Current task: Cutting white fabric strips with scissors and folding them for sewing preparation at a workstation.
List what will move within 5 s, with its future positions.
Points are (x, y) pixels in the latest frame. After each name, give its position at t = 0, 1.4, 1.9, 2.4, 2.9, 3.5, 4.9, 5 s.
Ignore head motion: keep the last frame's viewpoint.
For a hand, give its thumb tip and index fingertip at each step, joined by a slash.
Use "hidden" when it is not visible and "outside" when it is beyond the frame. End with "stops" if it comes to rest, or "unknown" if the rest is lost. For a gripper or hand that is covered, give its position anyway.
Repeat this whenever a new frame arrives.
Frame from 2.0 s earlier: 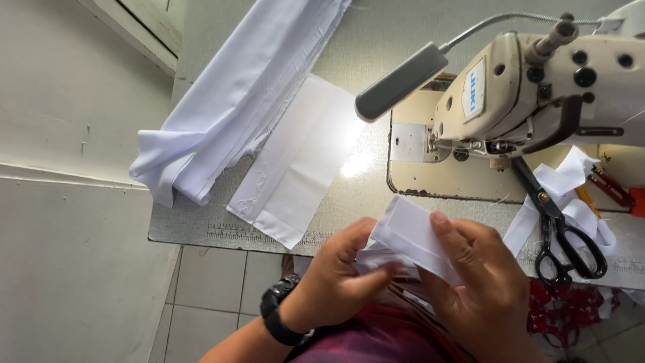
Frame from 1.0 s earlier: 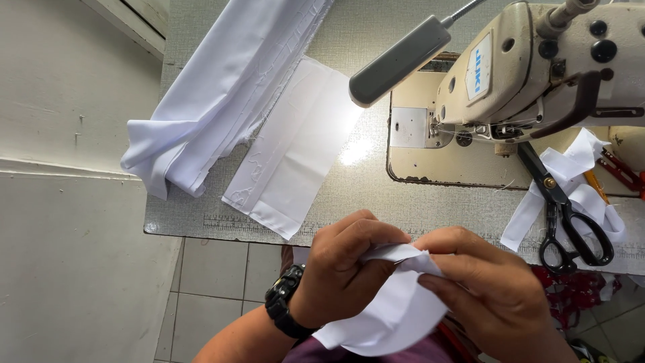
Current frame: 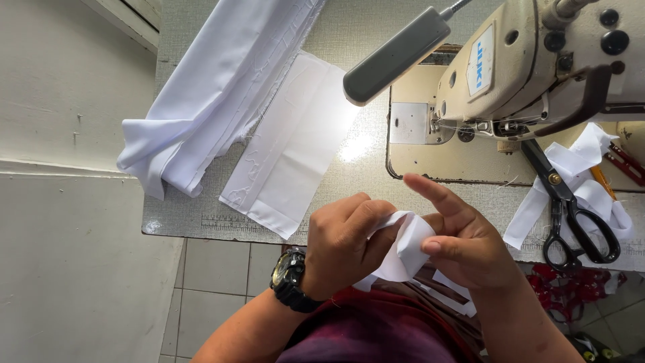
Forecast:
white fabric cuff piece: (405, 250) (463, 236) (387, 221) (382, 262) (390, 256) (409, 264) (403, 296) (408, 294)
left hand: (401, 219)/(390, 218) (376, 257)/(341, 193) (343, 196)/(328, 170) (378, 243)/(353, 209) (403, 239)/(395, 228) (407, 252)/(409, 233) (405, 250)/(412, 240) (406, 254)/(408, 249)
right hand: (429, 245)/(410, 178) (460, 263)/(483, 236) (388, 312)/(375, 280) (420, 233)/(410, 211) (381, 305)/(382, 299) (428, 247)/(441, 233) (444, 257)/(443, 245) (433, 244)/(434, 232)

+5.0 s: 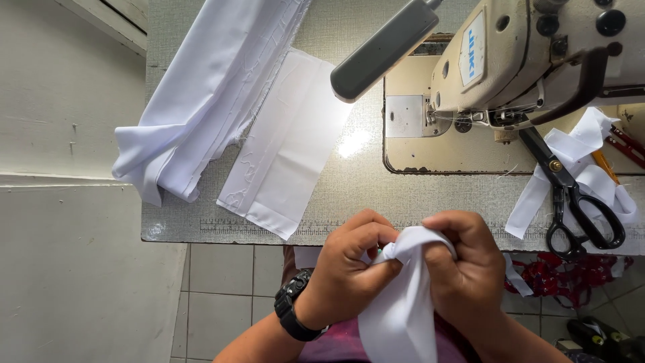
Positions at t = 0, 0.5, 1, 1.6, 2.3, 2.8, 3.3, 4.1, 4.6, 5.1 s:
white fabric cuff piece: (405, 294) (423, 291) (426, 296) (402, 248) (405, 247) (407, 241) (396, 224) (407, 226) (409, 235) (406, 241)
left hand: (401, 254)/(403, 249) (399, 276)/(398, 270) (409, 287)/(405, 287) (395, 258)/(407, 252) (402, 246)/(388, 231) (385, 217)/(375, 234) (334, 162)/(303, 192) (342, 173)/(337, 176) (339, 171)/(343, 173) (321, 168)/(323, 176)
right hand: (430, 242)/(430, 230) (428, 234)/(428, 237) (436, 236)/(424, 239) (415, 201)/(416, 197) (420, 239)/(411, 237) (413, 246)/(410, 241) (454, 248)/(448, 249) (481, 244)/(476, 243) (480, 254)/(468, 257) (475, 259)/(465, 259)

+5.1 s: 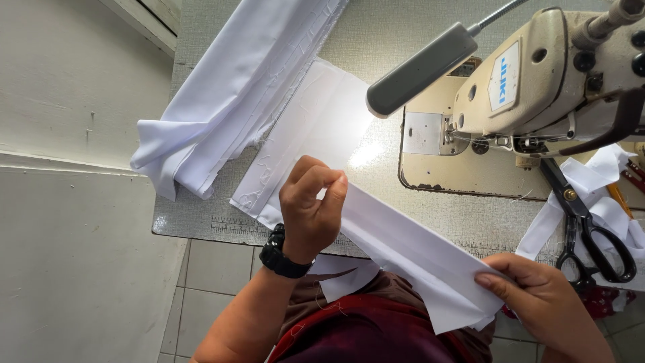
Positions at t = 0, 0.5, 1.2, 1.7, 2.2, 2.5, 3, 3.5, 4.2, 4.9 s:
white fabric cuff piece: (418, 254) (411, 243) (358, 94) (328, 99) stops
white fabric cuff piece: (302, 136) (302, 136) (306, 216) (296, 230) (400, 241) (431, 283) (407, 274) (414, 270) (412, 314) (403, 331)
left hand: (341, 175)/(343, 183) (350, 173)/(350, 174) (296, 249)/(284, 238) (266, 238)/(227, 214) (341, 227)/(320, 176) (388, 254)/(418, 201) (427, 281)/(404, 273) (398, 277)/(406, 267) (407, 271)/(415, 256) (421, 273)/(418, 266)
right hand: (484, 278)/(473, 277) (486, 277)/(469, 269) (390, 148)/(386, 132) (325, 235)/(314, 216) (436, 282)/(442, 242) (473, 328)/(469, 280) (414, 288)/(455, 251) (432, 291)/(435, 242) (448, 265)/(433, 250) (457, 291)/(439, 290)

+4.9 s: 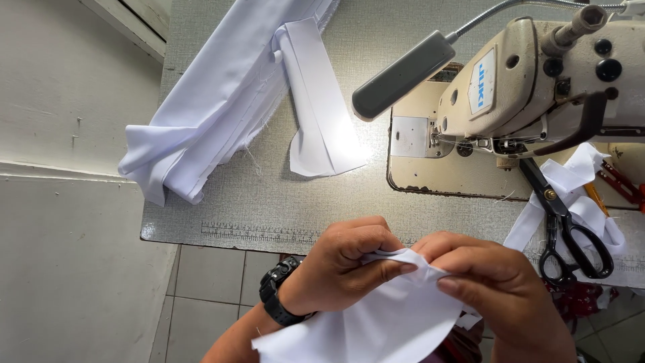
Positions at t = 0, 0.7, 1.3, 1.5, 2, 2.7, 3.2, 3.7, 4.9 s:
white fabric cuff piece: (388, 313) (381, 283) (390, 276) (386, 280) (385, 270) (372, 245) (380, 252) (400, 254) (430, 275)
black tailor's scissors: (559, 216) (559, 216) (559, 216) (559, 216) (559, 216) (559, 216) (563, 216) (504, 284) (467, 289)
left hand: (407, 264)/(405, 258) (385, 232)/(395, 228) (388, 229)/(391, 226) (393, 230)/(391, 229) (385, 210)/(388, 196) (360, 197)/(364, 202) (366, 204)/(372, 210) (386, 214)/(394, 218) (433, 240)/(432, 243)
right hand: (441, 280)/(425, 280) (413, 263)/(414, 228) (423, 253)/(418, 206) (422, 265)/(412, 227) (416, 237)/(409, 197) (501, 196)/(506, 191) (519, 176)/(530, 174) (466, 275)/(466, 246) (445, 271)/(456, 253)

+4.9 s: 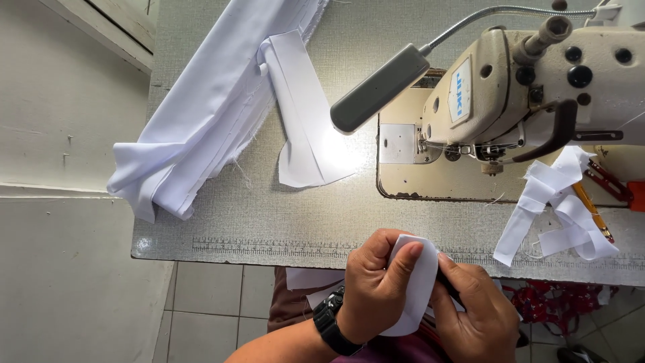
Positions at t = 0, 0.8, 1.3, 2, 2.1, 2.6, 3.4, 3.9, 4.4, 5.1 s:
white fabric cuff piece: (415, 282) (415, 289) (383, 268) (421, 269) (424, 270) (425, 286) (421, 278) (434, 303) (432, 287) (396, 252)
black tailor's scissors: (453, 294) (448, 297) (491, 250) (549, 230) stops
left hand: (416, 247)/(416, 249) (412, 249)/(422, 252) (386, 231)/(393, 238) (420, 260)/(419, 261) (420, 259)/(421, 261) (360, 246)/(361, 245) (406, 291)/(407, 271) (425, 284)/(435, 278) (415, 338)/(420, 330) (403, 245)/(408, 241)
right hand: (432, 277)/(442, 259) (428, 280)/(430, 267) (469, 240)/(476, 219) (443, 256)/(439, 252) (440, 257)/(436, 253) (535, 356)/(515, 327) (433, 314)/(442, 250) (472, 264)/(465, 262) (454, 242)/(451, 241) (428, 217)/(420, 194)

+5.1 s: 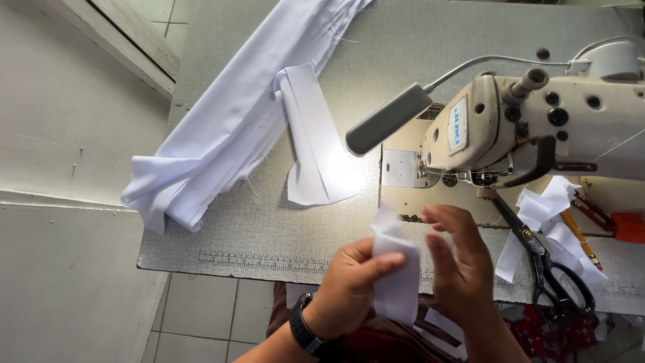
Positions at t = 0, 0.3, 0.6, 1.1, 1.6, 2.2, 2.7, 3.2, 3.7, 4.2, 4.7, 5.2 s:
white fabric cuff piece: (396, 270) (396, 265) (378, 265) (392, 237) (414, 238) (439, 254) (436, 255) (394, 256) (398, 277) (374, 261) (382, 259) (390, 250)
black tailor's scissors: (537, 252) (537, 252) (537, 252) (524, 238) (423, 301) (417, 308) (412, 308) (493, 309) (580, 250) stops
left hand: (403, 263)/(407, 261) (391, 251)/(372, 228) (357, 228)/(353, 229) (316, 223)/(317, 222) (345, 235)/(344, 220) (381, 265)/(382, 255) (385, 258)/(371, 289) (338, 225)/(334, 255) (358, 247)/(349, 264) (381, 188)/(347, 197) (398, 183)/(374, 190) (406, 191)/(390, 187)
right hand: (426, 238)/(418, 217) (408, 259)/(402, 260) (402, 281)/(392, 267) (503, 228)/(510, 214) (408, 302)/(407, 281) (396, 300)/(406, 286) (394, 298)/(402, 288) (473, 300)/(480, 276) (475, 254)/(485, 225) (413, 320)/(406, 320) (419, 322)/(410, 329) (450, 276)/(452, 268)

